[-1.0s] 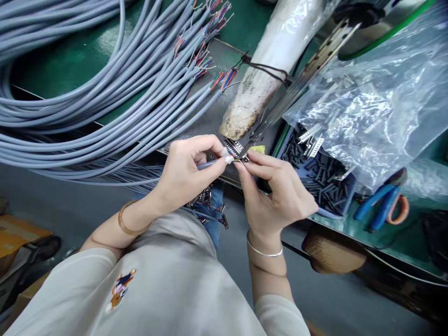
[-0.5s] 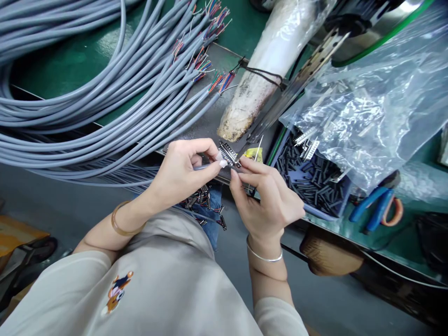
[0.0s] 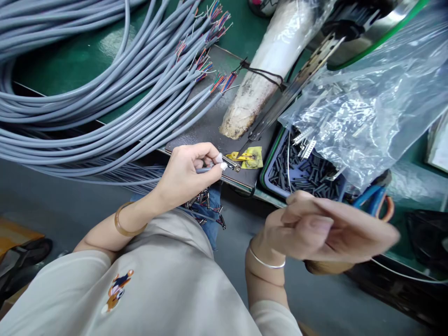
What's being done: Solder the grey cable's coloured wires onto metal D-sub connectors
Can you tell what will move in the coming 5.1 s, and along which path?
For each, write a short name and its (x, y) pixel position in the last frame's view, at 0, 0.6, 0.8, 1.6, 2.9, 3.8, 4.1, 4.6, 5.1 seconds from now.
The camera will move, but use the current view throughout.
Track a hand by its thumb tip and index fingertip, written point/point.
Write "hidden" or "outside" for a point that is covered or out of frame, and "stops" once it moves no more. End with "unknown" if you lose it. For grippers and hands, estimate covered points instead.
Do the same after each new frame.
grey cable with coloured wires: (203, 170) (207, 162) (206, 161) (200, 204) hidden hidden hidden hidden hidden
metal D-sub connector: (230, 163) (234, 149) (234, 149) (220, 204) hidden hidden hidden hidden hidden
grey cable with coloured wires: hidden hidden hidden hidden (209, 186) (205, 183) (207, 182) (207, 178) (206, 176)
thin silver solder wire: (288, 168) (241, 162) (239, 160) (300, 178) hidden (265, 158) (264, 157) (267, 149) (266, 147)
left hand: (223, 168)/(221, 170) (226, 156)/(225, 161) (226, 156)/(225, 162) (210, 206)/(211, 212) (223, 194)/(222, 188) (226, 184)/(213, 188) (229, 188)/(216, 188) (226, 184)/(214, 185) (226, 180)/(212, 183)
right hand: (300, 198)/(314, 189) (241, 165)/(240, 167) (241, 166)/(239, 167) (273, 208)/(256, 187) unknown

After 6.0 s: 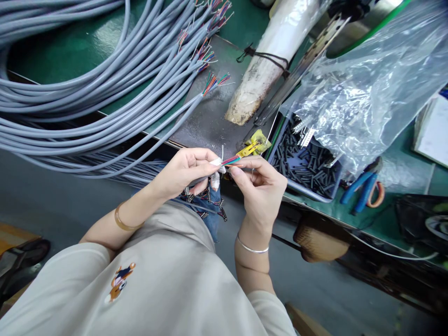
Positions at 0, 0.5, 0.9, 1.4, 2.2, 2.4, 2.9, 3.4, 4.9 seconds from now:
grey cable with coloured wires: (213, 165) (214, 167) (214, 167) (213, 165) (213, 168) (215, 169) (215, 168) (218, 169) (223, 182)
thin silver solder wire: (270, 133) (269, 132) (269, 132) (269, 134) (268, 135) (268, 135) (268, 135) (270, 138) (271, 143)
left hand: (234, 165)/(219, 172) (236, 167)/(220, 173) (235, 167)/(221, 172) (230, 164)/(220, 172) (233, 167)/(221, 175) (236, 170)/(221, 176) (237, 167)/(221, 172) (243, 172)/(223, 173) (233, 184)/(230, 189)
right hand: (230, 167)/(230, 166) (231, 165)/(232, 167) (230, 165)/(231, 170) (227, 165)/(228, 163) (229, 165)/(228, 167) (229, 167)/(229, 169) (228, 166)/(229, 168) (231, 170)/(229, 168) (237, 175)/(237, 178)

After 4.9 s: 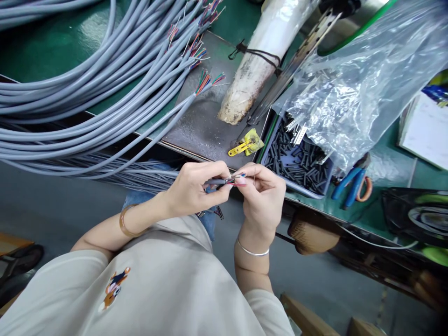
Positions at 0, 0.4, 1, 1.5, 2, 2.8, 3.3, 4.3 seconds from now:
grey cable with coloured wires: (218, 182) (214, 175) (211, 169) (212, 171) (203, 156) (156, 173) (185, 168) (214, 159)
thin silver solder wire: (265, 142) (264, 143) (265, 149) (276, 152) (329, 137) hidden hidden (240, 161)
left hand: (228, 184)/(224, 190) (233, 177)/(224, 180) (234, 171)/(218, 171) (231, 173)/(218, 176) (222, 155)/(212, 160) (155, 169)/(162, 171) (195, 169)/(182, 171) (230, 158)/(220, 162)
right hand: (231, 175)/(232, 178) (232, 170)/(229, 177) (235, 175)/(235, 161) (281, 187)/(298, 177) (314, 156)/(326, 161) unknown

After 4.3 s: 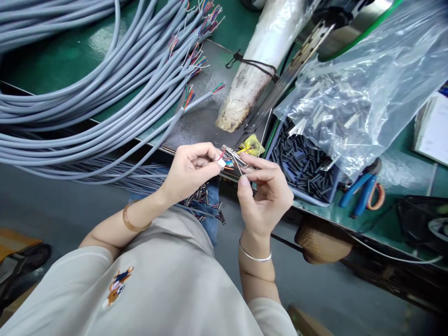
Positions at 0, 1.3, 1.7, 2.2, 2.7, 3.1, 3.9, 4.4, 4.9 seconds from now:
thin silver solder wire: (239, 168) (244, 164) (240, 163) (239, 163) (240, 161) stops
right hand: (237, 178)/(240, 180) (242, 174)/(243, 177) (239, 173)/(239, 174) (237, 170)/(239, 171) (239, 169)/(241, 172) (238, 169)/(240, 172) (239, 167)/(239, 168) stops

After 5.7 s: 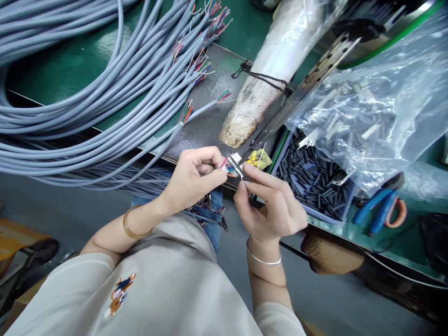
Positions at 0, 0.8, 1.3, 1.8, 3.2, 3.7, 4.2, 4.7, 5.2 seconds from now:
grey cable with coloured wires: (216, 171) (215, 172) (217, 169) (217, 177) (218, 177) (207, 190) (207, 197) (209, 186) (210, 175)
metal D-sub connector: (236, 166) (236, 163) (237, 161) (237, 170) (237, 168) (235, 187) (232, 186) (235, 171) (236, 161)
thin silver solder wire: (242, 176) (240, 172) (239, 171) (283, 160) (279, 150) (234, 194) (273, 170) (275, 154) (272, 151)
left hand: (230, 173)/(218, 177) (230, 175)/(220, 177) (232, 172)/(222, 173) (241, 186)/(220, 179) (236, 183)/(225, 168) (230, 193)/(218, 186) (231, 198)/(232, 199) (229, 188)/(229, 188) (224, 173)/(227, 176)
right hand: (238, 181)/(237, 183) (238, 177)/(242, 179) (237, 176)/(240, 175) (273, 197)/(275, 190) (240, 184)/(242, 188) (238, 197)/(240, 204) (241, 196)/(246, 206) (239, 186)/(240, 189) (241, 178)/(241, 181)

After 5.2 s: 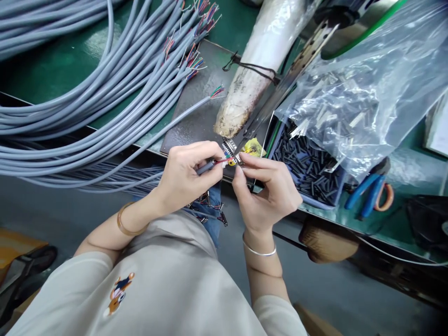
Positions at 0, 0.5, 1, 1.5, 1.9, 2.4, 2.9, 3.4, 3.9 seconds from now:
grey cable with coloured wires: (206, 168) (206, 166) (208, 170) (208, 165) (207, 167) (210, 193) (201, 201) (204, 177) (206, 166)
metal D-sub connector: (232, 152) (232, 151) (230, 153) (231, 149) (231, 153) (242, 190) (229, 192) (224, 168) (232, 154)
thin silver solder wire: (265, 140) (266, 136) (267, 138) (267, 132) (265, 139) (266, 161) (274, 162) (253, 148) (260, 139)
left hand: (220, 165)/(224, 168) (222, 164)/(225, 168) (222, 165)/(222, 169) (221, 158)/(227, 162) (220, 163)/(223, 168) (241, 213)/(226, 186) (221, 207)/(214, 203) (222, 183)/(210, 178) (224, 164)/(216, 165)
right hand: (237, 169)/(237, 172) (234, 167)/(237, 172) (235, 168)/(238, 173) (232, 164)/(235, 167) (228, 172)/(233, 177) (231, 195)/(237, 200) (267, 192)/(266, 188) (229, 185)/(230, 188) (235, 174)/(237, 178)

